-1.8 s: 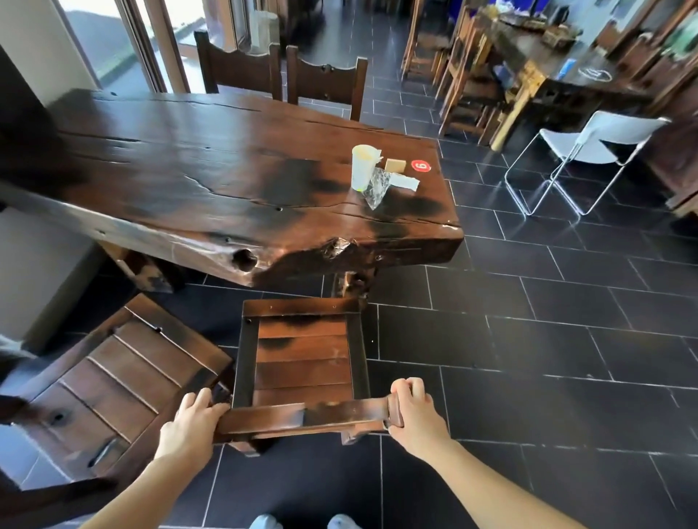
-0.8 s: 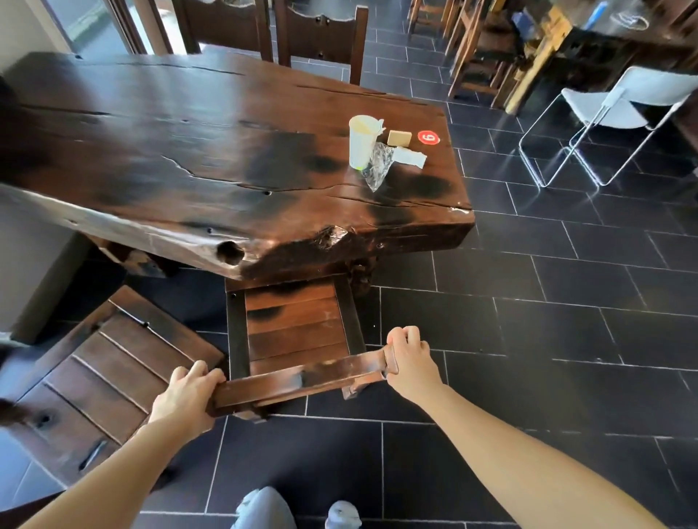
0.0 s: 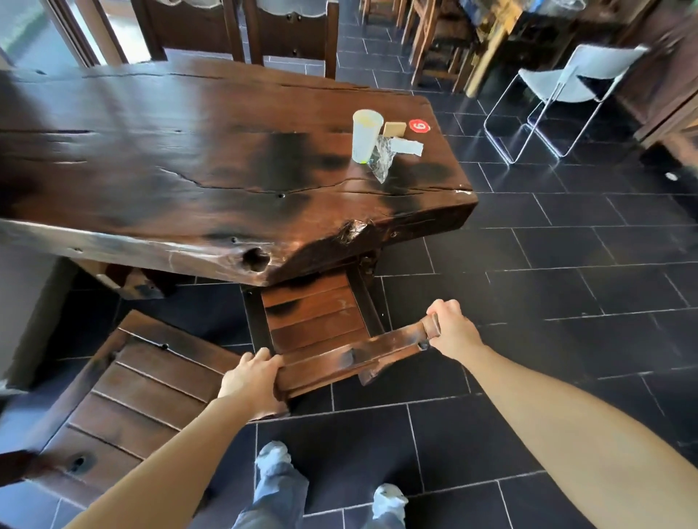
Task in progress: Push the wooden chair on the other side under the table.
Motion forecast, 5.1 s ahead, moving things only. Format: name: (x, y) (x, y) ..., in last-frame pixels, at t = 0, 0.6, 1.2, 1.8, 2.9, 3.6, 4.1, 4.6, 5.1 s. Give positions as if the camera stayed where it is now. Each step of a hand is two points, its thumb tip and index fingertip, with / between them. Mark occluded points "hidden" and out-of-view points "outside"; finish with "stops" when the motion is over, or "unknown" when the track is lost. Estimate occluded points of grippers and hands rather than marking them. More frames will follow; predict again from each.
wooden chair with dark-edged seat: (325, 333) (315, 349) (313, 354) (315, 352) (310, 355) (312, 339) (335, 343) stops
left hand: (298, 410)/(286, 366) (244, 416)/(245, 379) (234, 414)/(239, 376) (230, 422)/(233, 397) (238, 409)/(240, 374) (228, 396)/(227, 369) outside outside outside
right hand: (430, 340)/(431, 314) (408, 381)/(412, 355) (400, 394)/(410, 367) (401, 397)/(409, 369) (399, 388)/(406, 359) (393, 364)/(400, 342) (109, 417)/(114, 381) outside outside

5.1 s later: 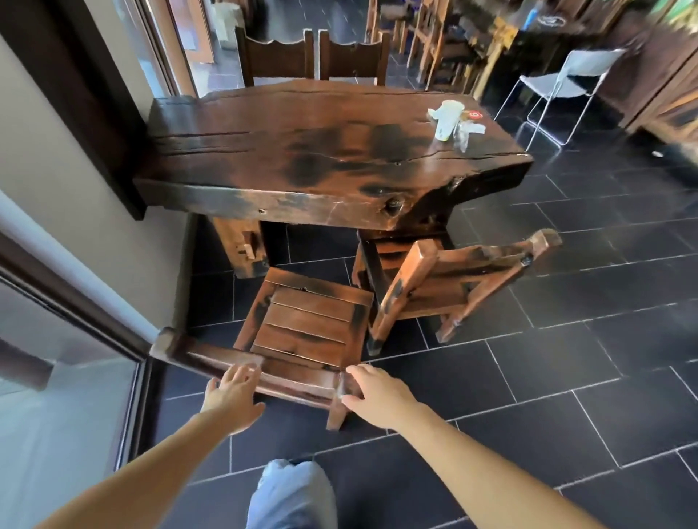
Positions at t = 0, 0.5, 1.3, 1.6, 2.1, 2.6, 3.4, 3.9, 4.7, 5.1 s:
wooden chair with slatted brown seat: (292, 349) (292, 350) (303, 353) (303, 350) (306, 322) (305, 287) (310, 263) (321, 261) (321, 259) (312, 263)
left hand: (266, 402)/(260, 362) (179, 367)/(191, 324) (197, 400)/(199, 360) (197, 381)/(204, 349) (227, 348)/(219, 317) (227, 290)/(227, 268) (243, 258)/(243, 234) (261, 263)/(259, 239) (260, 267)/(266, 244) (263, 278)/(267, 255)
right hand: (346, 392)/(349, 367) (324, 397)/(332, 366) (366, 426)/(357, 381) (369, 412)/(358, 372) (373, 339)/(363, 317) (365, 291)/(357, 273) (369, 250)/(360, 234) (384, 245)/(374, 230) (391, 244)/(376, 226) (398, 242)/(385, 237)

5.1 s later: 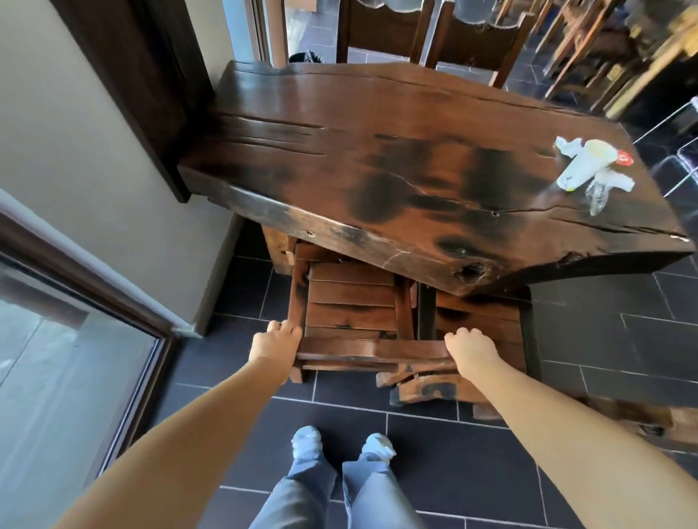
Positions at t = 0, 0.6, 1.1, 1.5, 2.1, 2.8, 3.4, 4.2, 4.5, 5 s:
wooden chair with dark-edged seat: (502, 351) (502, 351) (502, 351) (502, 351) (502, 351) (502, 351) (502, 351) (487, 366) (485, 374) (482, 374)
wooden chair with slatted brown seat: (351, 325) (349, 331) (357, 337) (355, 337) (355, 344) (367, 352) (298, 328) stops
left hand: (276, 368)/(292, 331) (282, 373)/(295, 335) (270, 365)/(291, 336) (272, 367)/(291, 335) (270, 383)/(288, 353) (269, 381)/(287, 354) (481, 368)/(477, 344) (503, 409)/(507, 383) (510, 427)/(512, 401) (508, 428)/(510, 401)
right hand: (470, 359)/(454, 338) (468, 372)/(458, 359) (468, 389)/(459, 374) (461, 392)/(447, 362) (468, 403)/(448, 371) (468, 411)/(448, 378) (578, 430)/(554, 373) (622, 427)/(593, 396) (633, 447)/(604, 419) (624, 444)/(608, 421)

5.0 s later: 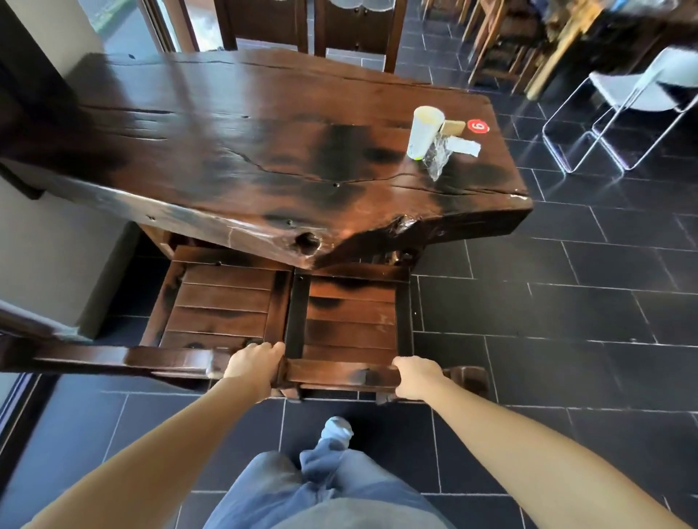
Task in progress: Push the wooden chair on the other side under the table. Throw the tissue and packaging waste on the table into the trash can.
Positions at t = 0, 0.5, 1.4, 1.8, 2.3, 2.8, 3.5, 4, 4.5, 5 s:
wooden chair with dark-edged seat: (349, 347) (350, 318) stops
flat white tissue: (464, 146) (464, 146) (464, 146) (464, 146) (464, 146) (464, 146) (464, 146) (486, 139) (481, 122) (469, 96)
crumpled white tissue: (422, 118) (422, 118) (422, 118) (422, 118) (422, 118) (422, 118) (422, 118) (422, 118) (426, 119) (450, 104)
left hand: (266, 382)/(276, 356) (352, 373)/(366, 327) outside outside/(687, 230) (637, 149)/(627, 119) (587, 102)/(558, 89) (487, 144)/(464, 140) (485, 136)/(485, 134) (479, 122)/(477, 121) (466, 94)/(464, 95)
right hand: (398, 387)/(396, 369) (385, 382)/(397, 341) outside outside (665, 140)/(655, 120) (589, 98)/(576, 82) (496, 105)/(479, 102) (463, 107)/(446, 110) (446, 117)/(433, 121) (454, 98)/(450, 95)

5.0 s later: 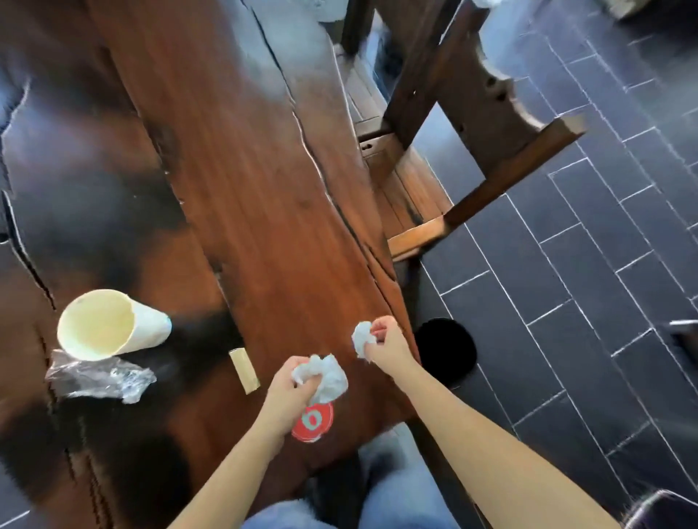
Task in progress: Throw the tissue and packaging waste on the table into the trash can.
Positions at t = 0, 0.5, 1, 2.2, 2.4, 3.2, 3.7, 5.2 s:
flat white tissue: (323, 377) (470, 326) (473, 354) hidden hidden hidden hidden hidden
crumpled white tissue: (363, 338) (475, 336) (481, 358) hidden hidden hidden hidden hidden
clear plastic wrapper: (100, 377) (100, 377) (100, 377) (100, 377) (100, 377) (100, 377) (63, 383) (460, 342)
small tan cardboard box: (244, 370) (244, 370) (244, 370) (244, 370) (244, 370) (244, 370) (246, 372) (467, 330)
left hand: (321, 369)/(321, 365) (495, 324)/(474, 335) (480, 355)/(482, 350) (488, 316)/(479, 293) (457, 310)/(449, 280) (187, 388)/(163, 359) (85, 401)/(38, 401) (471, 326)/(466, 306)
right hand: (364, 341)/(369, 329) (464, 339)/(470, 326) (479, 358)/(478, 351) (475, 337)/(484, 319) (444, 322)/(452, 296) (220, 393)/(215, 345) (242, 385)/(223, 354) (472, 335)/(472, 327)

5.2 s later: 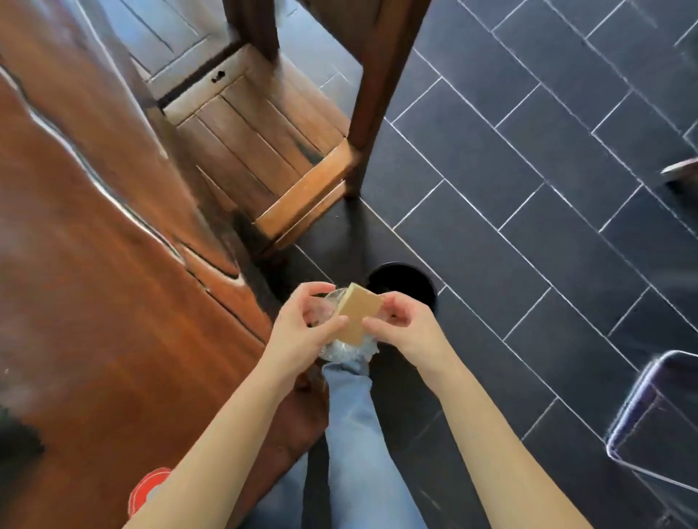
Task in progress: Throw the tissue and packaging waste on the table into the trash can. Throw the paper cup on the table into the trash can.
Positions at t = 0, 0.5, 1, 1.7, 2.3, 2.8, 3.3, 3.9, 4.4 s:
clear plastic wrapper: (340, 340) (413, 302) (416, 288) hidden hidden hidden hidden hidden hidden
small tan cardboard box: (357, 313) (423, 301) (423, 283) hidden hidden hidden hidden hidden hidden
white paper cup: outside outside outside outside outside outside (27, 382) (338, 268) (403, 311)
left hand: (349, 314)/(338, 285) (418, 289)/(407, 283) (403, 283)/(385, 268) (349, 280)/(336, 236) outside outside outside (298, 292)/(300, 302) (400, 310)/(395, 301)
right hand: (360, 322)/(364, 305) (425, 304)/(432, 301) (431, 317)/(439, 303) (364, 280)/(372, 254) outside outside (20, 438)/(26, 420) (385, 291)/(385, 290) (444, 328)/(440, 312)

